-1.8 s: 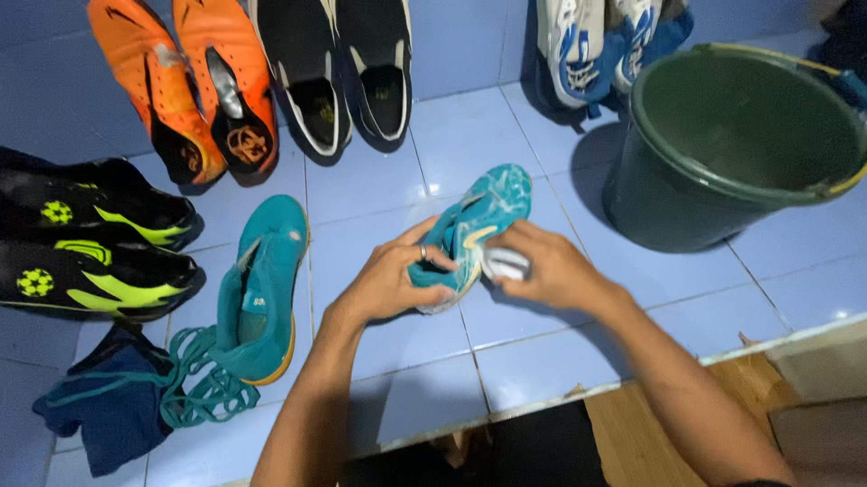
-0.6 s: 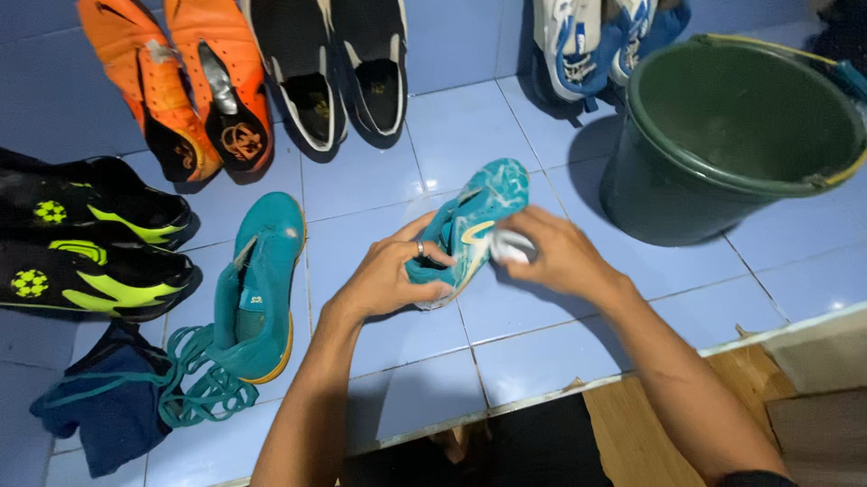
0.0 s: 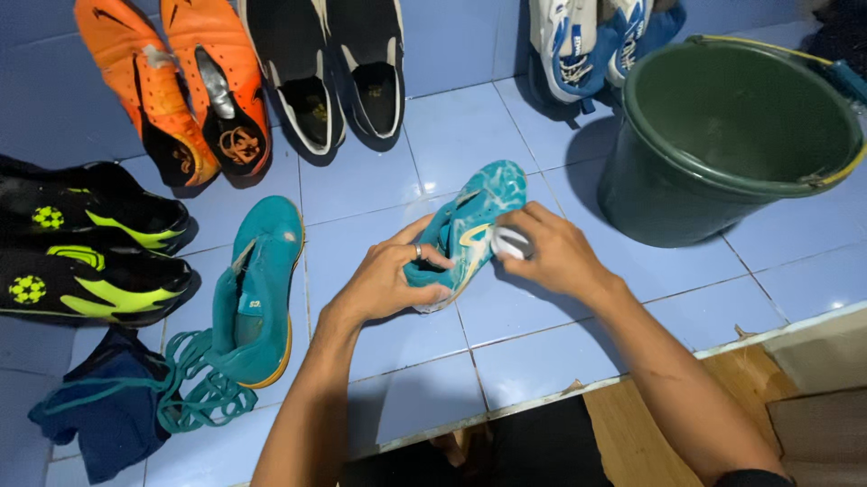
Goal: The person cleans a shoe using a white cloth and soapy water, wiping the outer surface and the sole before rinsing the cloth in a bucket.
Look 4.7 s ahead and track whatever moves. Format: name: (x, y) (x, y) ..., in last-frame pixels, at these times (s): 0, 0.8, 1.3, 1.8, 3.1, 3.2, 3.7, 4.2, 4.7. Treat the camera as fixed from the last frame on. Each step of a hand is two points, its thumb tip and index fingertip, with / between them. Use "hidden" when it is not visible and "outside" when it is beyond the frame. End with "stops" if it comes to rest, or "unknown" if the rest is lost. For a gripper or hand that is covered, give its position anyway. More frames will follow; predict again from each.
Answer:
white cleaning cloth: (509, 242) (516, 224) (496, 236) (482, 234) (481, 285) (497, 256) (495, 257) (473, 290) (468, 291)
left hand: (445, 298)/(452, 267) (443, 298)/(450, 264) (444, 299)/(450, 267) (444, 298)/(450, 267) (439, 269)/(417, 270) (440, 269)/(418, 270) (437, 270)/(416, 272) (437, 271)/(415, 271) (446, 269)/(427, 271)
right hand: (505, 264)/(499, 225) (511, 243)/(512, 199) (485, 261)/(478, 219) (472, 253)/(466, 216) (471, 301)/(472, 260) (484, 270)/(489, 230) (483, 275)/(489, 232) (461, 308)/(458, 268) (462, 312)/(458, 269)

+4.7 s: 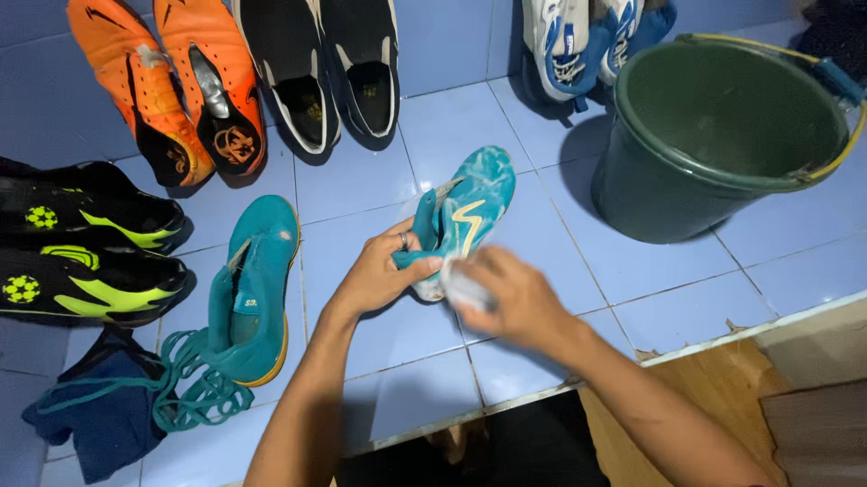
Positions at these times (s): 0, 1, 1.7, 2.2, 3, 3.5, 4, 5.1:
white cleaning cloth: (465, 287) (450, 273) (474, 289) (475, 295) (510, 225) (506, 223) (491, 230) (502, 258)
left hand: (443, 265)/(423, 267) (434, 252)/(420, 264) (437, 252)/(423, 265) (435, 252)/(420, 265) (437, 255)/(421, 267) (449, 273)/(427, 271) (452, 278)/(426, 267) (458, 279)/(428, 268)
right hand: (459, 308)/(455, 265) (446, 294)/(439, 253) (469, 308)/(465, 268) (469, 309)/(463, 271) (498, 241)/(503, 200) (498, 243)/(492, 202) (483, 252)/(469, 212) (491, 280)/(481, 236)

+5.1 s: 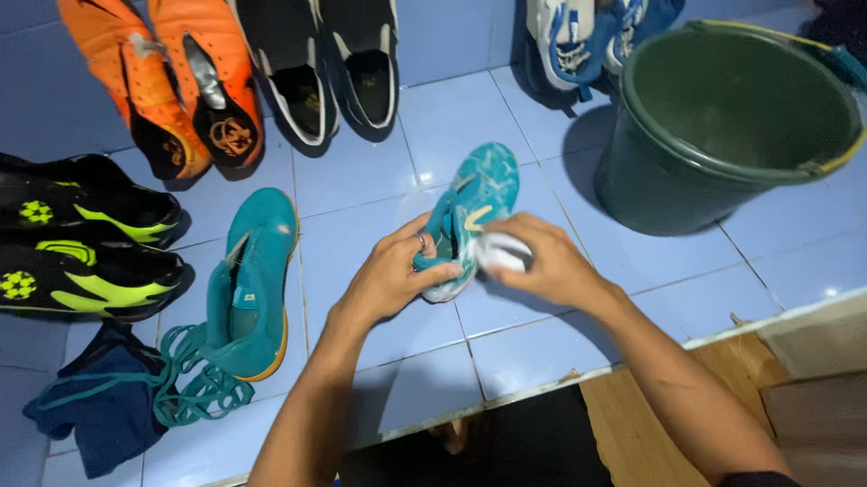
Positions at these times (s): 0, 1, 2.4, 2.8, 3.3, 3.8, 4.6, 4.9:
teal shoe with gum sole: (467, 216) (447, 209) (439, 210) (442, 205) (438, 208) (379, 227) (391, 239) (389, 239)
white cleaning cloth: (503, 253) (509, 267) (504, 273) (490, 276) (507, 269) (483, 257) (512, 239) (502, 242)
left hand: (458, 275)/(427, 264) (470, 290)/(458, 257) (465, 293)/(457, 256) (465, 290)/(459, 255) (463, 286)/(464, 247) (455, 256)/(458, 251) (453, 260)/(446, 244) (454, 260)/(448, 244)
right hand: (492, 276)/(481, 231) (491, 280)/(492, 239) (495, 288)/(488, 259) (484, 297)/(476, 266) (502, 286)/(492, 258) (481, 282)/(475, 254) (506, 256)/(505, 222) (499, 265)/(493, 239)

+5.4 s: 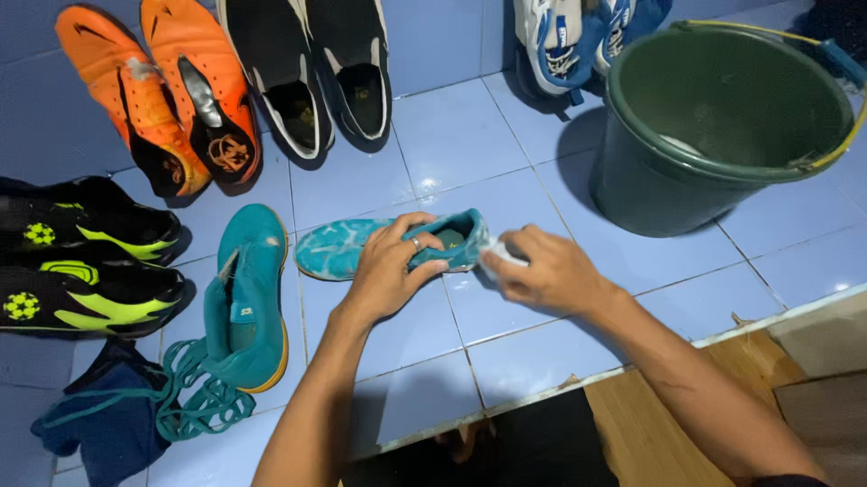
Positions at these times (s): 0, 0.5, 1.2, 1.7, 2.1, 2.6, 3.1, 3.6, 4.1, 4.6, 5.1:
teal shoe with gum sole: (382, 248) (386, 247) (416, 248) (422, 256) (417, 259) (417, 259) (418, 259) (417, 260) (420, 261) (425, 265) (433, 268)
white cleaning cloth: (503, 254) (485, 258) (491, 245) (491, 238) (516, 217) (511, 225) (510, 241) (489, 253) (472, 257) (466, 268) (468, 271)
left hand: (445, 267)/(442, 251) (447, 267)/(444, 251) (423, 265)/(417, 228) (421, 304)/(417, 203) (419, 290)/(418, 220) (421, 289)/(418, 219) (425, 293)/(422, 222) (421, 291)/(417, 222) (426, 295)/(421, 224) (438, 302)/(430, 220) (445, 306)/(438, 224)
right hand: (499, 274)/(488, 260) (484, 283)/(471, 272) (487, 264)/(481, 232) (479, 261)/(484, 215) (499, 235)/(509, 186) (498, 247)/(510, 200) (498, 264)/(508, 224) (477, 272)/(481, 237) (462, 276)/(463, 236) (457, 288)/(451, 250) (460, 294)/(453, 255)

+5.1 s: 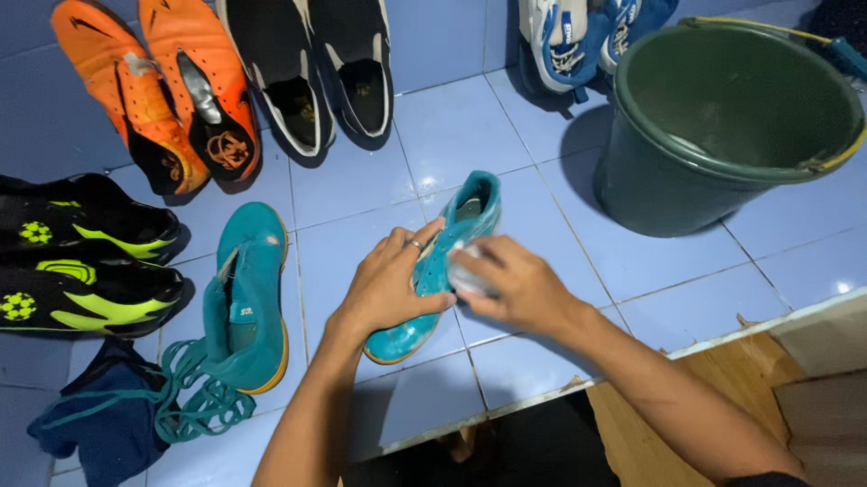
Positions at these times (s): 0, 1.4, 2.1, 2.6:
teal shoe with gum sole: (433, 268) (434, 268) (415, 258) (409, 256)
white cleaning cloth: (469, 271) (496, 231) (703, 137) hidden
left hand: (446, 306)/(439, 223) (443, 328)/(437, 220) (378, 281)/(389, 216) (372, 259)/(379, 243)
right hand: (461, 294)/(454, 255) (485, 249)/(482, 206) (714, 162)/(695, 131) (698, 200)/(676, 192)

